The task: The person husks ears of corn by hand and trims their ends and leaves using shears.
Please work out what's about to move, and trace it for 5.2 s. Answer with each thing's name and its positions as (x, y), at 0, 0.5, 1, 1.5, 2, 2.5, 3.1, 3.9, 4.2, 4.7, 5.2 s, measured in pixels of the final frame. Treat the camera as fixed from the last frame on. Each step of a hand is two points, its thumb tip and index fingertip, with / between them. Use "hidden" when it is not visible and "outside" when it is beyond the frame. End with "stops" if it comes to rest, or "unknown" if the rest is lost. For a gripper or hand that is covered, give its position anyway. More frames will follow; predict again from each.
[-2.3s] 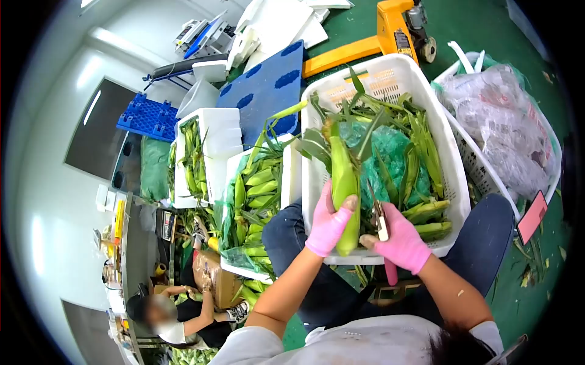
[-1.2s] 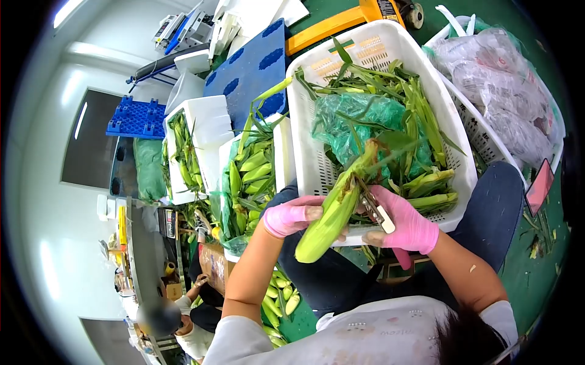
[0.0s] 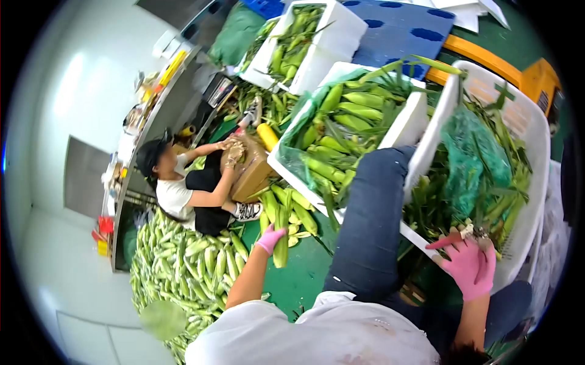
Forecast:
pink-handled pruning shears: (468, 232) (469, 219) (489, 233) (500, 242) (489, 245) (494, 248) (504, 242) (488, 281) (514, 239) (513, 236) (552, 255)
ear of corn in green husk: hidden hidden (336, 120) (458, 189) (463, 221) (466, 198) (468, 157) (443, 173) (487, 206) (505, 230) (547, 249)
left hand: (285, 227)/(283, 223) (338, 145)/(340, 141) (331, 131)/(331, 113) (472, 160)/(470, 166) (473, 231)/(477, 208) (480, 187)/(475, 181) (468, 120)/(464, 113) (443, 141)/(469, 148) (489, 223)/(493, 189) (504, 244)/(504, 212) (464, 185)/(453, 157)
right hand: (488, 240)/(465, 229) (479, 226)/(463, 213) (485, 234)/(478, 228) (488, 249)/(505, 216) (477, 255)/(491, 220) (483, 260)/(482, 239) (500, 253)/(489, 234) (471, 301)/(470, 285) (500, 243)/(501, 231) (508, 242)/(513, 229) (547, 256)/(551, 245)

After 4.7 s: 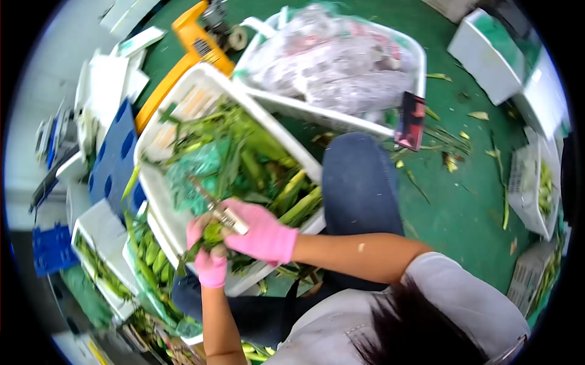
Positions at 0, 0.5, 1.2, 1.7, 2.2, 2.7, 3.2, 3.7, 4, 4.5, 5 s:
pink-handled pruning shears: (226, 217) (258, 145) (234, 214) (227, 207) (232, 288) (220, 267) (221, 239) (222, 239) (225, 275) (241, 199) (235, 258)
ear of corn in green husk: (213, 235) (234, 174) (216, 218) (216, 246) (193, 347) hidden hidden hidden hidden hidden hidden
ear of corn in green husk: hidden hidden hidden hidden (196, 313) (196, 313) (196, 319) (177, 340) (162, 303) (207, 286) (192, 281)
left hand: (221, 245)/(209, 216) (213, 216)/(190, 219) (218, 210)/(221, 220) (188, 262)/(217, 249) (202, 353)/(206, 342) (184, 335)/(180, 333) (192, 304)/(191, 306) (171, 335)/(173, 331) (165, 309)/(170, 285) (197, 282)/(214, 267) (205, 285)/(190, 261)
right hand: (226, 230)/(218, 217) (248, 167)/(240, 153) (223, 219)/(229, 198) (225, 227)/(216, 217) (238, 298)/(218, 285) (216, 263)/(216, 262) (221, 235)/(218, 239) (223, 240)/(219, 238) (228, 297)/(206, 264) (226, 210)/(231, 204) (238, 270)/(223, 237)

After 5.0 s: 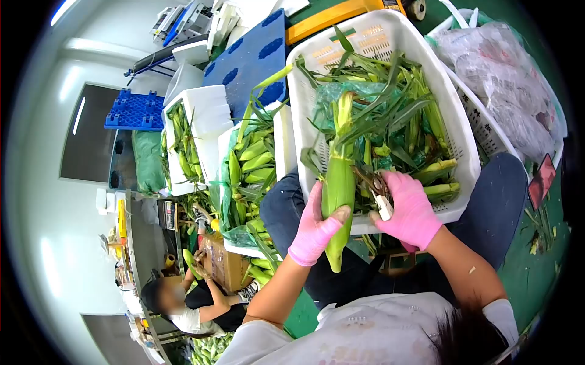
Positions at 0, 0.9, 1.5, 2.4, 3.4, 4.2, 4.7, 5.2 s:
pink-handled pruning shears: (382, 201) (394, 198) (396, 195) (393, 180) (373, 197) (344, 207) (376, 179) (409, 179)
ear of corn in green husk: (339, 199) (342, 194) (358, 185) (347, 151) (289, 247) hidden hidden hidden
ear of corn in green husk: hidden hidden hidden hidden hidden hidden (226, 170) (369, 122)
left hand: (350, 211)/(331, 177) (333, 230)/(323, 183) (351, 205)/(358, 167) (303, 157)/(321, 138) (273, 227)/(307, 216) (255, 203)/(260, 200) (245, 182)/(245, 178) (363, 154)/(344, 119)
right hand: (376, 213)/(383, 175) (383, 221)/(381, 180) (381, 219)/(373, 198) (375, 193)/(393, 151) (372, 211)/(363, 198) (355, 204)/(338, 207) (376, 198)/(362, 179) (392, 208)/(387, 161)

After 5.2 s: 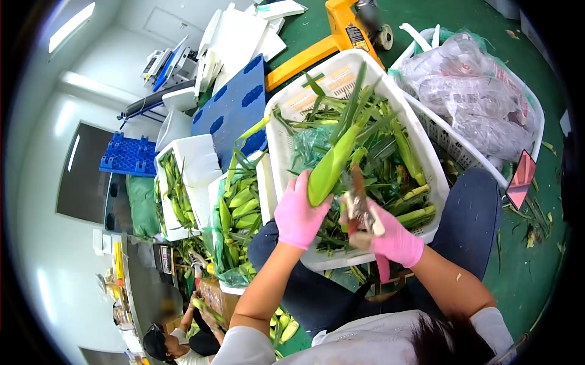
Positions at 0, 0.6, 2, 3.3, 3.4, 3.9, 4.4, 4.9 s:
pink-handled pruning shears: (365, 216) (355, 231) (355, 213) (337, 257) (341, 270) (335, 308) (355, 283) (330, 228)
ear of corn in green husk: (331, 169) (302, 216) (321, 188) (262, 322) (274, 332) hidden hidden hidden
left hand: (328, 197)/(308, 170) (292, 231)/(292, 201) (283, 191)/(298, 176) (249, 320)/(259, 313) (261, 330)/(270, 324) (232, 305)/(224, 303) (251, 270)/(248, 256) (250, 212)/(269, 212)
right hand: (350, 243)/(345, 203) (346, 253)/(347, 236) (346, 219)/(357, 189) (338, 256)/(334, 261) (346, 267)/(337, 275) (325, 310)/(326, 295) (349, 306)/(341, 294) (318, 252)/(317, 205)

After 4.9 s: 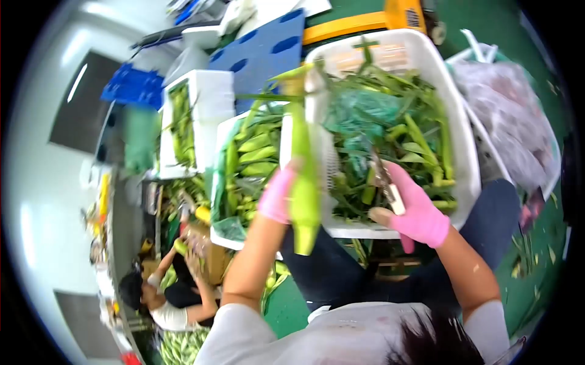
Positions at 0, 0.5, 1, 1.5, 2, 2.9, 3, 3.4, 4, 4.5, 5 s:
pink-handled pruning shears: (390, 193) (399, 196) (395, 198) (407, 185) (394, 190) (396, 195) (398, 218) (418, 186) (444, 155) (419, 174) (422, 177)
ear of corn with green husk and yellow kernels: (304, 187) (356, 185) (334, 168) (329, 139) (343, 162) (338, 218) (336, 201) (361, 200) (327, 188) (367, 195) (383, 192)
left hand: (290, 155)/(309, 160) (354, 212)/(349, 168) (343, 193)/(335, 149) (320, 131)/(323, 123) (310, 158)/(329, 147) (353, 221)/(346, 193) (355, 212)/(341, 185) (366, 212)/(368, 174) (295, 171)/(318, 165) (374, 203)/(364, 171) (386, 208)/(375, 172)
right hand: (373, 216)/(378, 164) (386, 215)/(394, 168) (385, 225)/(376, 200) (403, 199)/(388, 192) (381, 198)/(391, 164) (384, 217)/(379, 198) (381, 232)/(384, 193) (400, 208)/(398, 192) (451, 142)/(442, 152) (402, 190)/(399, 177) (406, 192)/(397, 178)

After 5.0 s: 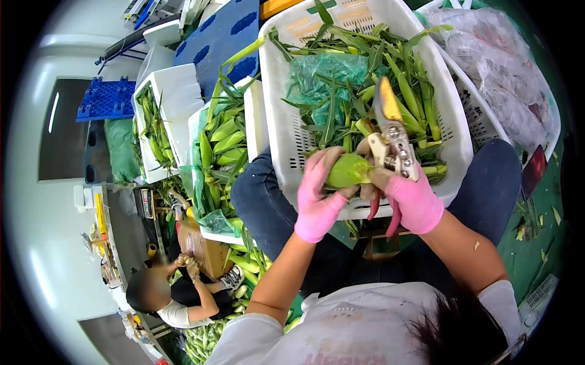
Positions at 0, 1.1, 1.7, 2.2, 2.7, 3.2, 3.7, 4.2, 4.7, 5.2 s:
pink-handled pruning shears: (394, 151) (409, 139) (504, 214) (406, 191) (337, 189) (327, 192) (350, 180) (366, 199) (367, 167) (363, 191)
ear of corn with green husk and yellow kernels: (347, 172) (358, 166) (328, 206) (358, 218) (235, 271) hidden hidden hidden hidden hidden
ear of corn in leafy green husk: hidden hidden hidden hidden hidden hidden (171, 190) (304, 215) (301, 194) (238, 150)
left hand: (357, 190)/(338, 148) (337, 182)/(338, 129) (252, 184)/(290, 158) (356, 251)/(332, 190) (244, 275)/(243, 269) (244, 236)/(250, 219) (139, 191)/(162, 162) (290, 185)/(338, 211) (270, 188)/(324, 175) (276, 153)/(248, 113)
right hand: (373, 173)/(362, 155) (402, 147)/(379, 121) (474, 176)/(404, 239) (398, 217)/(401, 155) (340, 189)/(329, 177) (342, 191)/(320, 194) (346, 209)/(334, 172) (363, 220)/(354, 165) (357, 182)/(361, 169) (346, 228)/(338, 191)

